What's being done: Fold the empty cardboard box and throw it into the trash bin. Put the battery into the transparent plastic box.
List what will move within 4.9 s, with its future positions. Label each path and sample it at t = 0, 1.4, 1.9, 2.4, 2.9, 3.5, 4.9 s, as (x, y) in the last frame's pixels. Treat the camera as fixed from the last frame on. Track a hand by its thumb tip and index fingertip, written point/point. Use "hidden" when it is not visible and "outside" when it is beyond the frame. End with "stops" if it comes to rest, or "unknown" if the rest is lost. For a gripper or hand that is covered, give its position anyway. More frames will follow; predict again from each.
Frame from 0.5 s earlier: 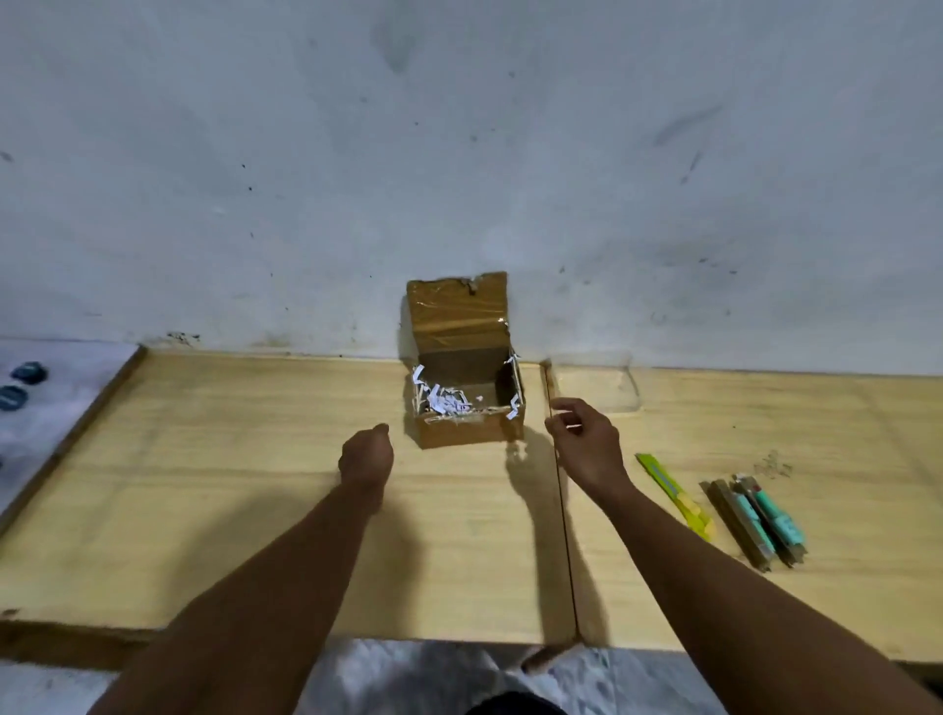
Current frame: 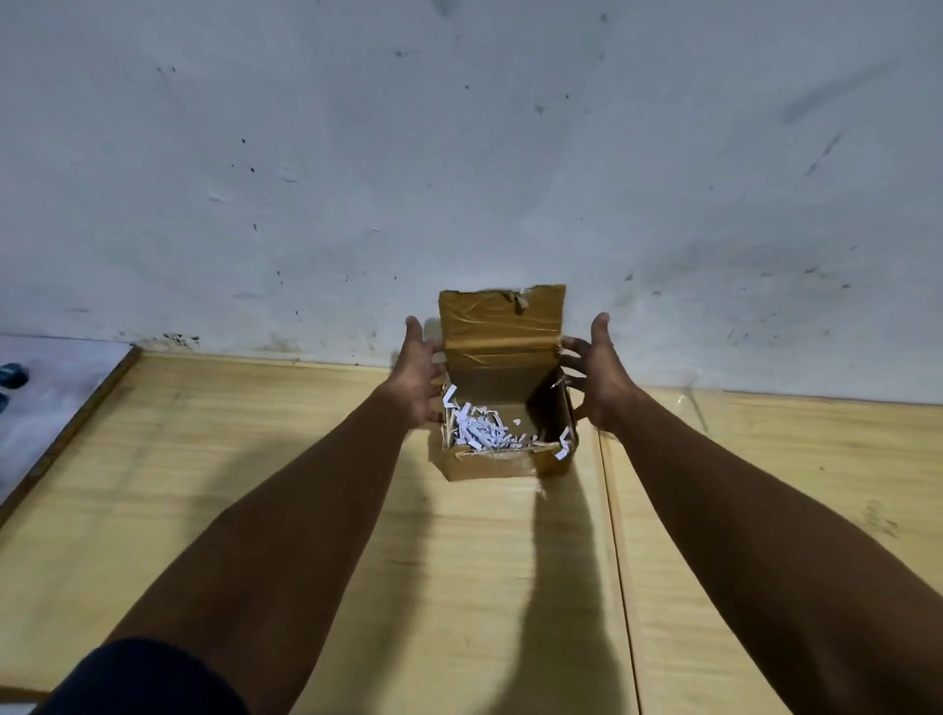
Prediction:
brown cardboard box: (505, 401) outside outside outside outside hidden hidden
bunch of teal and brown batteries: (866, 603) (866, 603) (866, 603) (866, 603) (866, 603) (850, 583) (642, 400)
left hand: (410, 321)/(448, 348) outside outside outside outside (592, 496)/(558, 457) (604, 392)/(622, 385)
right hand: (601, 316)/(548, 347) outside outside outside outside/(827, 709) (796, 558)/(835, 541) (635, 417)/(621, 380)

